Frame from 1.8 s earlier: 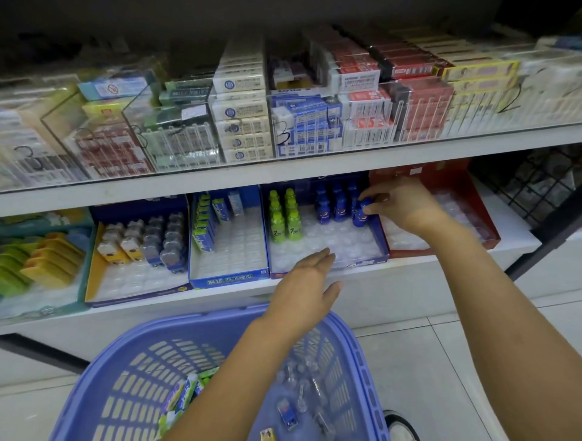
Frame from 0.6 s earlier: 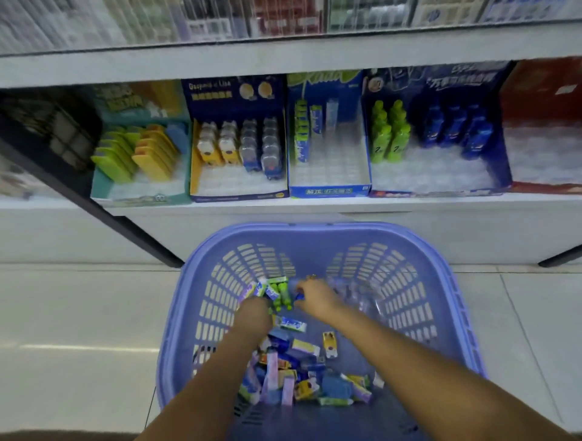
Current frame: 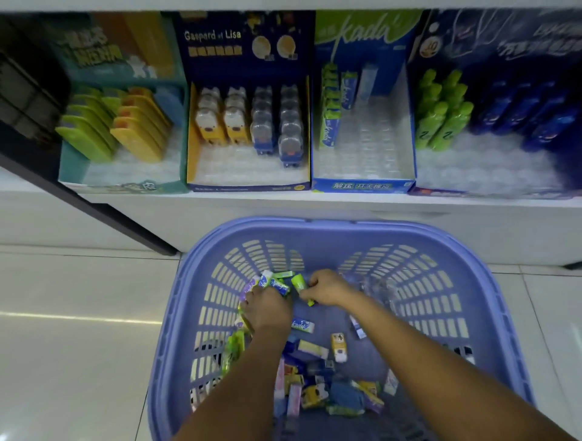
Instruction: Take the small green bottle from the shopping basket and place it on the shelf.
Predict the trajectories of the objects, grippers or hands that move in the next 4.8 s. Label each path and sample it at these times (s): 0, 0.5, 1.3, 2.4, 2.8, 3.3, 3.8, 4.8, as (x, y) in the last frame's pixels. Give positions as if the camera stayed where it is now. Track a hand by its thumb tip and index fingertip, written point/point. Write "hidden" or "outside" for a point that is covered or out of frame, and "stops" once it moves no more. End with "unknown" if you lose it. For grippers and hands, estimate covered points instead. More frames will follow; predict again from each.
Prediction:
small green bottle: (302, 288) (340, 283) (430, 232) (448, 92) (474, 94) (474, 83) stops
small green bottle: (318, 343) (318, 343) (394, 301) (558, 194) (579, 164) outside (563, 77) (490, 103)
left hand: (289, 290)/(270, 299) (300, 298)/(281, 306) (348, 286)/(342, 289) (481, 194)/(462, 186) (500, 157)/(475, 160) (517, 145)/(516, 129) (501, 168)/(482, 141) (450, 206)/(452, 198)
right hand: (301, 295)/(314, 297) (353, 281)/(350, 274) (447, 221)/(440, 215) (466, 80)/(470, 76) (512, 59)/(516, 73) (535, 104)/(525, 96) (541, 71)/(554, 76) (480, 126)/(490, 110)

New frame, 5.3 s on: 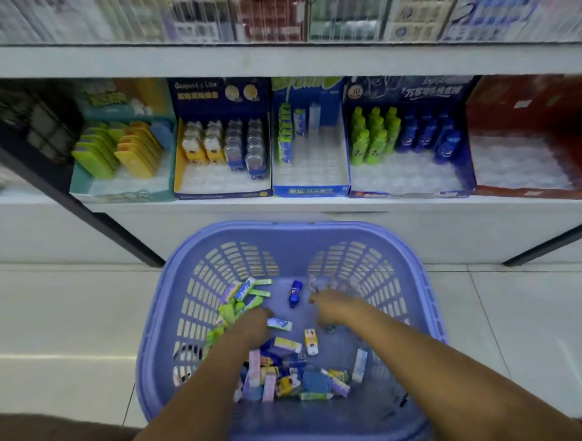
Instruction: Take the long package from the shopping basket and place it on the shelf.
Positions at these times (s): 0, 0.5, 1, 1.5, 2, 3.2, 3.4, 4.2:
blue eraser with clear cap: (331, 327) (321, 303) (309, 273) (252, 195) (194, 178) (229, 168) stops
long blue-green Kada package: (279, 324) (284, 328) (298, 266) (258, 211) (207, 203) (218, 169) (271, 147) (301, 127)
left hand: (275, 328)/(271, 319) (274, 324)/(277, 311) (300, 273)/(304, 275) (255, 190)/(271, 189) (203, 189)/(219, 186) (224, 173)/(213, 161) (266, 168)/(256, 148) (311, 210)/(302, 169)
right hand: (325, 324)/(315, 301) (326, 321)/(322, 310) (316, 274)/(304, 263) (239, 182)/(265, 177) (183, 166)/(189, 148) (222, 162)/(222, 166) (270, 148)/(266, 149) (305, 121)/(300, 116)

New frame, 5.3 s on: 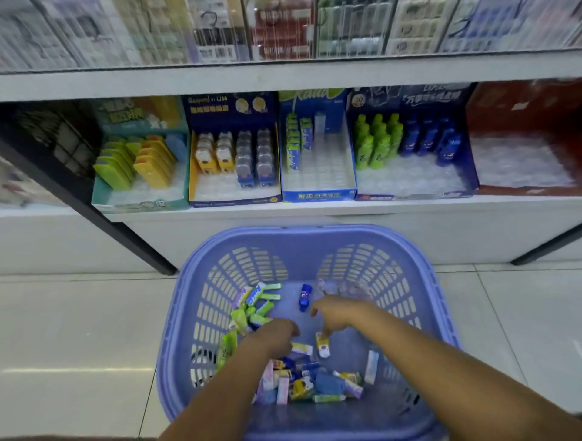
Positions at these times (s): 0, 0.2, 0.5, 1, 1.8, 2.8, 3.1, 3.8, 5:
yellow eraser with clear cap: (323, 345) (322, 345) (323, 349) (318, 279) (205, 165) (204, 170) stops
long yellow-purple package: (301, 348) (304, 351) (303, 330) (301, 294) (188, 220) (219, 199) (279, 190) (342, 117) (334, 126)
left hand: (288, 341)/(298, 328) (290, 346)/(303, 336) (293, 350)/(295, 334) (299, 303)/(297, 302) (197, 222)/(200, 223) (217, 195)/(219, 195) (267, 181)/(286, 188) (330, 211)/(323, 176) (328, 211)/(322, 175)
right hand: (323, 333)/(313, 311) (330, 348)/(314, 328) (328, 357)/(324, 343) (315, 282)/(301, 272) (212, 161)/(206, 152) (250, 199)/(217, 177) (283, 193)/(272, 180) (353, 106)/(354, 108) (335, 113)/(332, 117)

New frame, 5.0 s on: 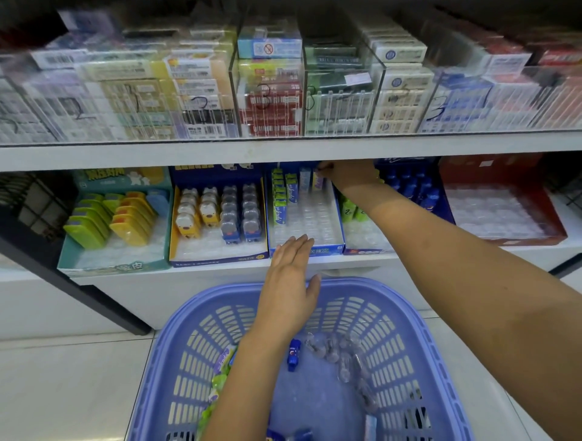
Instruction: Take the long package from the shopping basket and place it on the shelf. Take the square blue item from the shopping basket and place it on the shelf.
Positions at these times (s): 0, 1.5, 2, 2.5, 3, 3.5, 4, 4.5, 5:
flat light-blue case: hidden (314, 430) (302, 323) (194, 208) (158, 209) stops
blue eraser with clear cap: hidden hidden (264, 305) (161, 263) (122, 270) (122, 271) (132, 262) (262, 229) (251, 230)
left hand: (317, 267)/(310, 230) (288, 431)/(283, 433) (262, 292)/(270, 302) (155, 256)/(169, 258) (124, 269)/(135, 266) (131, 272)/(134, 269) (140, 270)/(146, 259) (237, 262)/(230, 244) (248, 273)/(241, 243)
right hand: (319, 168)/(316, 170) (325, 437)/(330, 428) (307, 331)/(304, 322) (195, 205)/(191, 183) (160, 208)/(156, 192) (166, 201)/(168, 196) (162, 231)/(146, 200) (259, 234)/(258, 225) (249, 232)/(248, 215)

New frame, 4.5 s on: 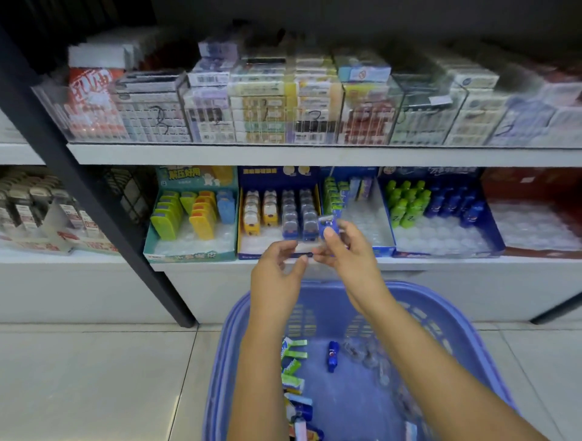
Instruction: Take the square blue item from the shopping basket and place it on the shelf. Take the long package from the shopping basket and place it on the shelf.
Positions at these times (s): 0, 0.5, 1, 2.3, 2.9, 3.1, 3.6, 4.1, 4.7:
blue eraser with clear cap: (328, 227) (314, 228) (311, 237) stops
long blue-green Kada package: (296, 355) (296, 355) (296, 355) (296, 355) (308, 349) (316, 323) (325, 205) (351, 197) (344, 202)
long blue-green Kada package: hidden hidden hidden (285, 346) (290, 333) (297, 322) (249, 263) (300, 258) (305, 256)
left hand: (303, 256)/(297, 240) (308, 268)/(301, 240) (307, 267)/(299, 241) (291, 371)/(280, 372) (297, 331)/(289, 345) (315, 329)/(300, 333) (249, 248)/(264, 263) (298, 256)/(311, 257) (303, 249)/(318, 251)
right hand: (325, 231)/(322, 224) (312, 230)/(311, 215) (313, 232)/(308, 217) (318, 357)/(303, 346) (314, 352)/(314, 354) (318, 315)/(314, 322) (334, 194)/(332, 186) (355, 194)/(357, 186) (348, 201)/(349, 194)

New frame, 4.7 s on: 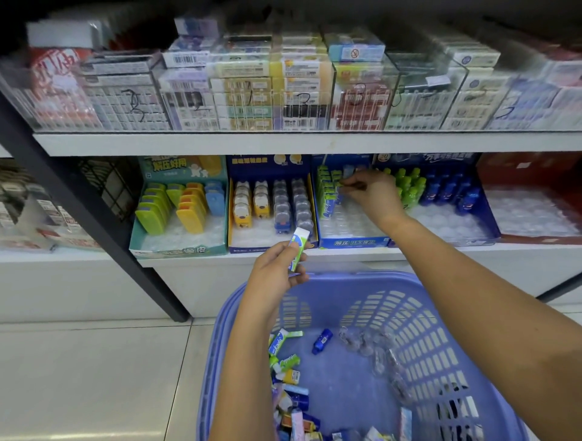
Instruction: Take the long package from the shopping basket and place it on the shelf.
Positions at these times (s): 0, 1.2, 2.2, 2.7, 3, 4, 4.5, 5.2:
long yellow-purple package: outside outside outside outside outside (378, 317) (383, 184) (361, 181)
yellow eraser with clear cap: outside outside outside outside outside (347, 332) (346, 252) (338, 238)
left hand: (296, 242)/(311, 244) (351, 260)/(338, 220) (353, 261)/(344, 223) (331, 360)/(329, 359) outside/(358, 433) (350, 325)/(359, 329) (343, 245)/(356, 248) (343, 245)/(347, 236)
right hand: (342, 191)/(342, 183) (360, 154)/(357, 164) (337, 164)/(345, 180) (352, 355)/(363, 358) outside/(403, 435) (376, 320)/(369, 314) (387, 180)/(386, 170) (365, 174)/(364, 173)

